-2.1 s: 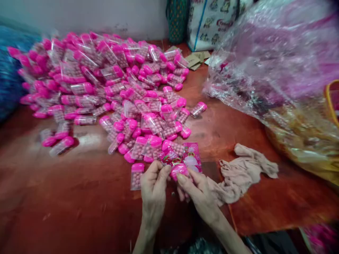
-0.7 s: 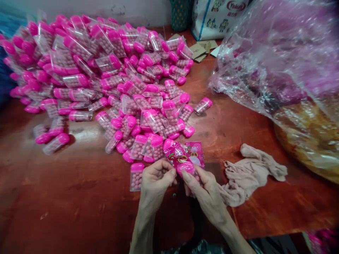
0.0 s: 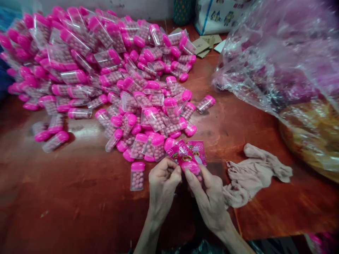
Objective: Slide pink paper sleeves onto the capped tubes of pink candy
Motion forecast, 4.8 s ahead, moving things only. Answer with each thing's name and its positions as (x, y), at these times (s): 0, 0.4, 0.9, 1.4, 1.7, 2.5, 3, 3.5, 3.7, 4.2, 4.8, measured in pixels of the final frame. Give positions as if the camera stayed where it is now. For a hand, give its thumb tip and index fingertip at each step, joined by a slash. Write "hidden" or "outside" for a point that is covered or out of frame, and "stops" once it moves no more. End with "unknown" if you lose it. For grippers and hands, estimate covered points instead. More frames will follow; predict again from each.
clear candy tube with pink cap: (192, 174) (196, 175) (196, 178) (198, 187) (193, 193) (192, 187) (198, 190) (188, 182) (179, 185) (171, 181) (166, 178)
pink printed sleeve: (183, 155) (186, 153) (192, 153) (194, 160) (185, 163) (199, 160) (202, 157) (201, 156) (201, 160) (204, 170) (190, 183)
left hand: (178, 167)/(178, 174) (170, 164)/(171, 165) (187, 169)/(187, 171) (186, 177)/(192, 178) (180, 176)/(186, 181) (190, 179)/(198, 187) (201, 182)/(203, 193) (188, 177)/(195, 176) (179, 181)/(185, 178) (172, 181)/(169, 167) (184, 193)/(180, 183)
right hand: (186, 174)/(187, 181) (191, 172)/(191, 181) (197, 168)/(194, 182) (198, 177)/(193, 191) (192, 185)/(190, 202) (202, 175)/(200, 170) (208, 162)/(210, 172) (207, 162)/(205, 175) (206, 165)/(201, 175) (211, 177)/(201, 181) (197, 190)/(190, 203)

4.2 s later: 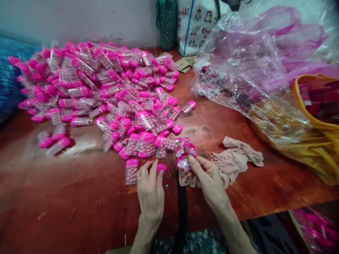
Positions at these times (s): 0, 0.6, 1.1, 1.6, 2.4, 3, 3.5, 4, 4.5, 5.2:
pink printed sleeve: (185, 155) (175, 168) (166, 169) (173, 177) (169, 176) (169, 177) (171, 180) (171, 175) (170, 178) (170, 180)
left hand: (162, 171)/(159, 160) (171, 178)/(168, 170) (156, 171)/(159, 161) (164, 175)/(163, 161) (160, 176)/(161, 169) (161, 175)/(162, 168) (163, 177)/(168, 174) (164, 177)/(167, 170) (162, 178)/(170, 170) (162, 178)/(171, 170)
right hand: (190, 159)/(184, 165) (179, 170)/(175, 184) (180, 169)/(176, 181) (181, 167)/(182, 170) (180, 170)/(178, 172) (181, 172)/(181, 178) (178, 172)/(181, 176) (180, 170)/(181, 177) (179, 170)/(181, 174) (180, 172)/(181, 177)

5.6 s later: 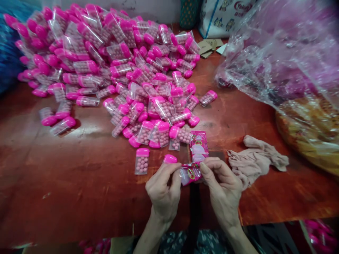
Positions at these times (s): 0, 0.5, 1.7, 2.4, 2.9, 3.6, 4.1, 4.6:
clear candy tube with pink cap: (169, 162) (169, 162) (169, 162) (169, 162) (169, 162) (174, 167) (178, 176) (175, 176)
pink printed sleeve: (191, 174) (195, 169) (207, 172) (195, 200) (190, 214) (149, 170) (147, 167) (152, 167)
left hand: (176, 170)/(182, 166) (181, 173)/(192, 168) (178, 165)/(186, 173) (197, 172)/(203, 168) (189, 205)/(179, 202) (142, 165)/(138, 166) (138, 163)/(135, 164) (145, 165)/(141, 163)
right hand: (202, 166)/(204, 173) (208, 164)/(210, 169) (220, 159)/(217, 161) (197, 173)/(204, 190) (186, 179)/(191, 194) (174, 172)/(174, 151) (178, 186)/(182, 159) (174, 185)/(175, 162)

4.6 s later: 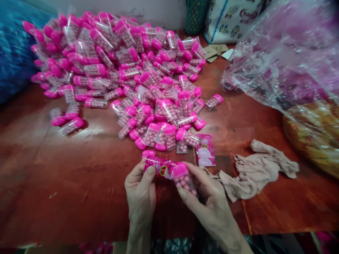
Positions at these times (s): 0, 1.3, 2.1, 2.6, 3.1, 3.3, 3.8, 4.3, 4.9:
clear candy tube with pink cap: (184, 180) (173, 196) (177, 225) (205, 191) (203, 179) (202, 176) (195, 174) (190, 170) (190, 169)
pink printed sleeve: (160, 169) (174, 169) (189, 185) (177, 169) (180, 166) (181, 165) (178, 165) (175, 163) (173, 160)
left hand: (154, 167)/(149, 165) (171, 164)/(171, 164) (188, 180)/(188, 188) (171, 158)/(168, 158) (176, 159)/(173, 157) (178, 159)/(176, 157) (177, 157)/(176, 156) (172, 155)/(173, 154) (176, 157)/(165, 150)
right hand: (182, 189)/(183, 165) (177, 197)/(168, 188) (182, 218)/(169, 218) (215, 190)/(201, 181) (208, 179)/(201, 169) (209, 177)/(200, 167) (201, 174)/(193, 167) (195, 172)/(189, 166) (196, 171)/(189, 164)

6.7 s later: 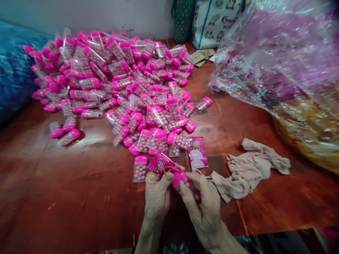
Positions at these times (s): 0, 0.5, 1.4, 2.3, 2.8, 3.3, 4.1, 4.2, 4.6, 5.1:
clear candy tube with pink cap: (182, 183) (189, 183) (183, 175) (182, 172) (183, 172) (184, 178) (192, 185) (194, 185) (196, 185) (197, 182)
pink printed sleeve: (164, 166) (173, 167) (162, 157) (163, 156) (163, 154) (167, 158) (190, 161) (191, 162) (199, 162) (200, 159)
left hand: (175, 173)/(177, 168) (184, 176)/(186, 178) (172, 164)/(171, 168) (173, 164)/(175, 164) (167, 162)/(169, 168) (171, 170)/(175, 169) (193, 180)/(198, 173) (202, 191)/(202, 176) (198, 184)/(201, 178) (198, 184)/(202, 177)
right hand: (182, 186)/(181, 178) (190, 184)/(189, 176) (180, 180)/(177, 181) (180, 178)/(181, 184) (180, 177)/(182, 185) (180, 181)/(184, 194) (202, 171)/(196, 172) (200, 169)/(198, 179) (207, 167)/(202, 178) (207, 164)/(205, 176)

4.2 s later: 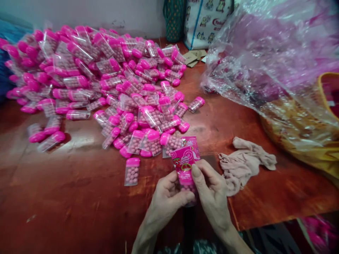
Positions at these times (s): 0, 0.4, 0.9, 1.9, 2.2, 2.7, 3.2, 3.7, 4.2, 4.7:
clear candy tube with pink cap: (187, 186) (189, 185) (190, 182) (182, 175) (183, 175) (172, 181) (172, 178) (172, 177) (176, 172) (190, 176)
pink printed sleeve: (184, 163) (191, 162) (193, 159) (187, 157) (185, 157) (162, 161) (152, 166) (150, 159) (151, 157) (163, 160)
left hand: (195, 191)/(195, 176) (191, 185)/(194, 178) (192, 185)/(195, 177) (183, 177)/(181, 161) (184, 179)/(183, 162) (169, 166)/(173, 166) (162, 167)/(164, 165) (158, 163)/(166, 162) (159, 160)/(165, 159) (172, 168)/(171, 169)
right hand: (193, 169)/(191, 180) (199, 167)/(195, 179) (200, 164)/(198, 176) (183, 172)/(183, 169) (183, 170)/(181, 166) (172, 184)/(181, 158) (173, 184)/(172, 166) (173, 182)/(169, 163) (175, 180)/(169, 164) (173, 179)/(178, 169)

